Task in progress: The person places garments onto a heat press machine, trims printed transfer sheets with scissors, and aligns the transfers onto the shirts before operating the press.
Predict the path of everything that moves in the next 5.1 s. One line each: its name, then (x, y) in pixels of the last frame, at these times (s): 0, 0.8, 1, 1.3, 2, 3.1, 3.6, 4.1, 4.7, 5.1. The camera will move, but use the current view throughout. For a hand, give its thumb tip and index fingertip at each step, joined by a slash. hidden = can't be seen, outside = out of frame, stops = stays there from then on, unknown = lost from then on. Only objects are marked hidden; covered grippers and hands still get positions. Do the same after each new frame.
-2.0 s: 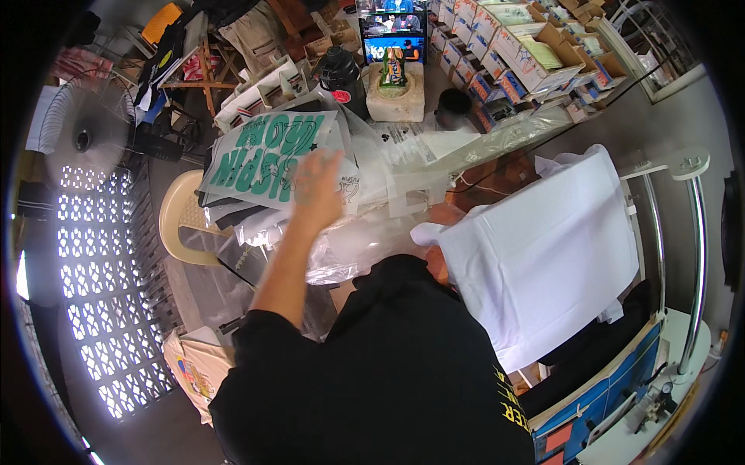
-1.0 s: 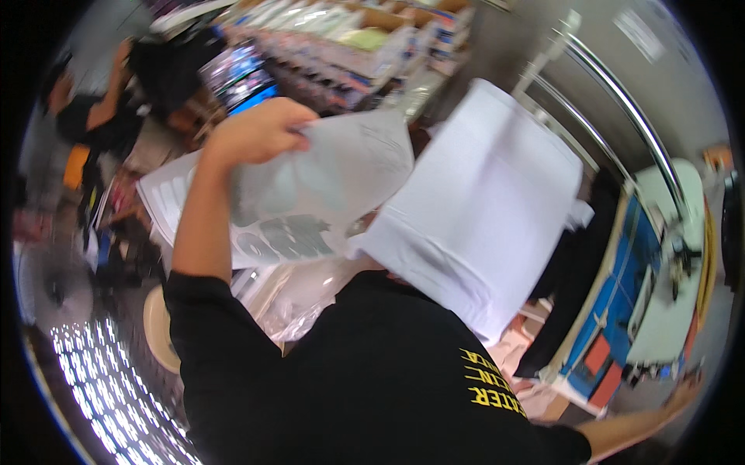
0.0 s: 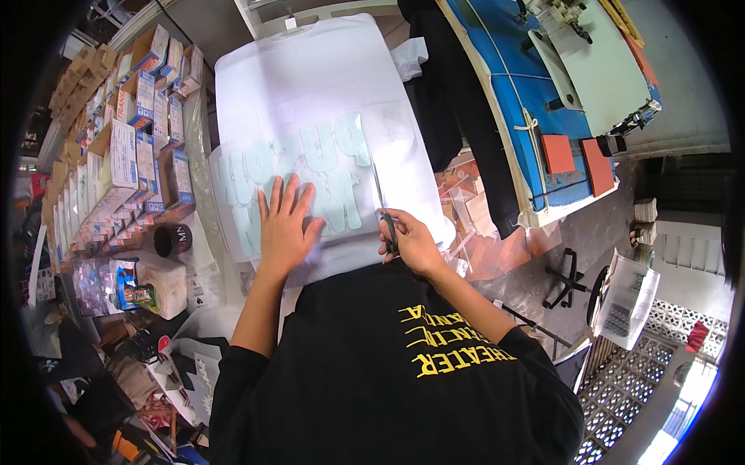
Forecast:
transfer sheet with green PUSPIN MOM lettering: (297, 184) (293, 198) (287, 200) (267, 218) (224, 379) (190, 383) stops
small cat drawing transfer: (393, 122) (391, 131) (395, 132) (388, 146) hidden (310, 157) (257, 148) (277, 125) (278, 120) (286, 129)
black-handled scissors: (385, 215) (384, 198) (385, 197) (378, 175) (302, 189) (365, 153) (402, 151) (348, 199) (348, 198) (349, 184)
left hand: (319, 219)/(310, 187) (354, 224)/(366, 209) (354, 227)/(366, 213) (341, 247)/(347, 231) (249, 423)/(243, 430) (287, 201)/(300, 183) (270, 148)/(274, 127) (295, 123)/(296, 103) (294, 117)/(297, 100) (301, 124)/(307, 110)
right hand: (380, 224)/(381, 216) (377, 205)/(378, 199) (377, 203)/(379, 198) (375, 179)/(375, 175) (324, 201)/(303, 171) (345, 178)/(354, 148) (367, 193)/(375, 152) (335, 242)/(340, 202) (333, 232)/(339, 200) (330, 216)/(339, 185)

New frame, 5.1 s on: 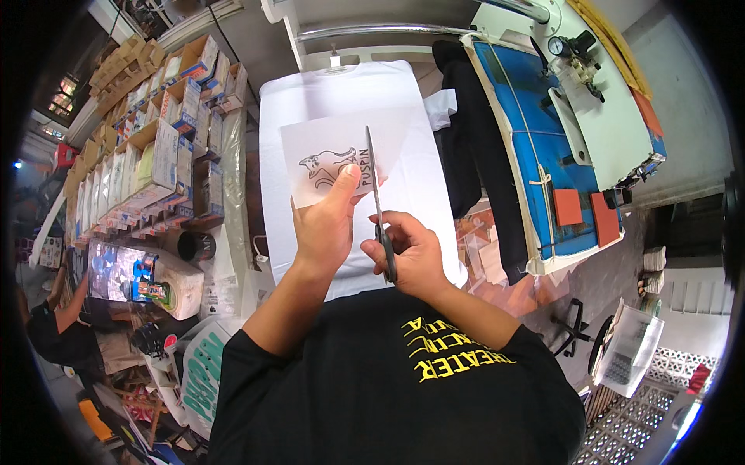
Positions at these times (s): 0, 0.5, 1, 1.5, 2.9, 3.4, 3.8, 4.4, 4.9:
small cat drawing transfer: (334, 167) (326, 148) (332, 148) (346, 159) (321, 192) (332, 197) (360, 210) (308, 140) (311, 148)
black-handled scissors: (381, 223) (378, 235) (379, 236) (382, 230) (383, 244) (383, 237) (424, 187) (376, 236) (369, 235)
left hand: (348, 165)/(353, 154) (319, 160)/(329, 141) (324, 161)/(335, 142) (338, 172)/(348, 158) (326, 172)/(317, 175) (338, 185)/(332, 186) (363, 207)/(369, 195) (307, 140)/(317, 134) (308, 151)/(317, 138)
right hand: (361, 249)/(371, 223) (367, 272)/(369, 240) (364, 270)/(371, 236) (364, 257)/(372, 231) (371, 279)/(373, 249) (370, 269)/(374, 240) (387, 223)/(405, 183) (365, 279)/(364, 241) (352, 278)/(356, 235)

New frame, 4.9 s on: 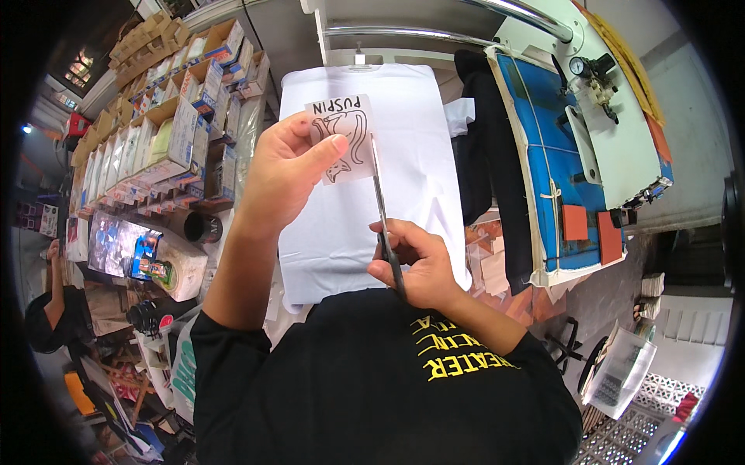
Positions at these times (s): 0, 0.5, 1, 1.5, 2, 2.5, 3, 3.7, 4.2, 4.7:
small cat drawing transfer: (341, 137) (342, 141) (351, 156) (388, 214) (390, 180) (397, 163) (424, 147) (407, 110) stops
black-handled scissors: (385, 230) (385, 228) (387, 223) (416, 263) (669, 135) (664, 140) stops
left hand: (339, 139)/(347, 129) (344, 143)/(351, 132) (351, 160)/(358, 147) (383, 220)/(385, 217) (371, 179)/(383, 175) (400, 158)/(406, 151) (414, 90)/(417, 84) (400, 143)/(401, 122) (392, 139)/(394, 123) (385, 137)/(388, 123)
right hand: (366, 271)/(373, 229) (367, 264)/(374, 232) (366, 252)/(375, 224) (403, 277)/(412, 258) (671, 141)/(672, 129) (442, 157)/(445, 148) (431, 151)/(434, 149) (461, 111)/(465, 101) (662, 222)/(660, 266) (489, 158)/(488, 152)

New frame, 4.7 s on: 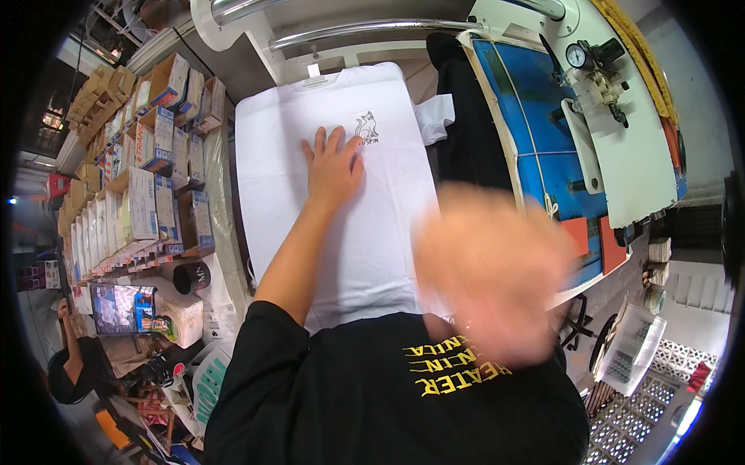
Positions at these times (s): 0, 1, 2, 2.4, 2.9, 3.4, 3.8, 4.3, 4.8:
blue and white heat press head: (583, 151) (583, 151) (583, 151) (583, 151) (578, 140) (580, 145) (575, 141) (566, 149) (481, 203)
left hand: (354, 159)/(356, 142) (355, 157)/(359, 140) (353, 149)/(356, 134) (420, 253)/(421, 224) (363, 170)/(361, 154) (356, 156)/(355, 143) (370, 168)/(366, 150) (425, 286)/(430, 276) (313, 355)/(317, 358)
right hand: (448, 265)/(447, 256) (378, 173)/(382, 143) (375, 163)/(383, 143) (586, 198)/(596, 193) (610, 216)/(619, 212) (608, 218)/(619, 216) (607, 217)/(618, 215) (593, 227)/(603, 226) (496, 274)/(585, 245)

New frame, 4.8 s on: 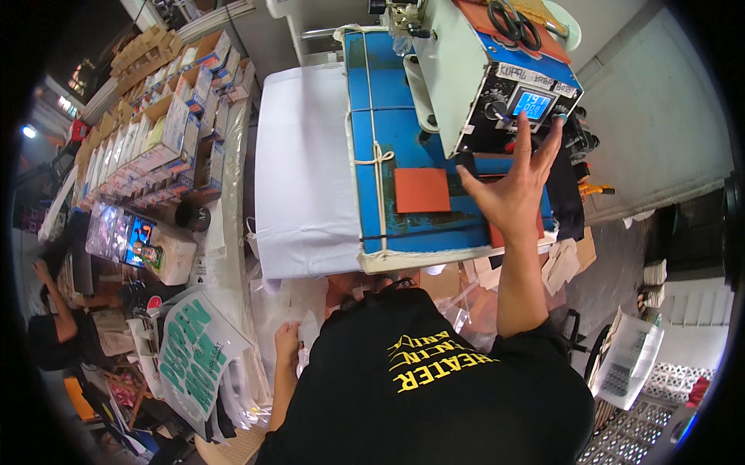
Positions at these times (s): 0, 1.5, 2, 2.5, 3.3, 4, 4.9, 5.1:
blue and white heat press head: (448, 116) (377, 132) stops
black T-shirt with coffee cat print: (566, 192) (609, 168) (634, 398) outside outside stops
clear transfer backing film: hidden hidden outside outside outside outside (352, 372) (310, 307)
left hand: (295, 317)/(299, 322) (497, 229)/(490, 217) (592, 462)/(583, 458) unknown
right hand: (465, 168)/(524, 111) (615, 171)/(609, 164) unknown

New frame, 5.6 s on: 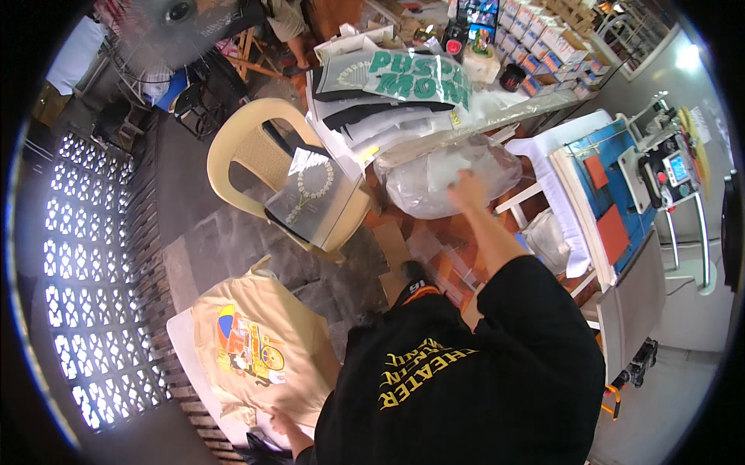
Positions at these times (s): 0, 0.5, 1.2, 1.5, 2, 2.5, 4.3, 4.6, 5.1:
beige T-shirt with colorful print: (265, 349) (284, 322) (511, 359) (571, 376) (590, 374) (644, 312) (604, 300) stops
left hand: (272, 404)/(274, 416) (278, 335)/(269, 324) (542, 380)/(539, 365) (573, 370)/(582, 363) (609, 333)/(612, 328) (693, 232)/(693, 226) (577, 277)/(575, 276) (573, 289)/(571, 287) (661, 205)/(658, 188)
right hand: (454, 187)/(460, 178) (388, 318)/(387, 323) (544, 389)/(546, 376) (588, 396)/(592, 387) (612, 425)/(616, 417) (686, 373)/(686, 373) (598, 385)/(594, 386) (599, 388)/(594, 390) (545, 346)/(544, 348)

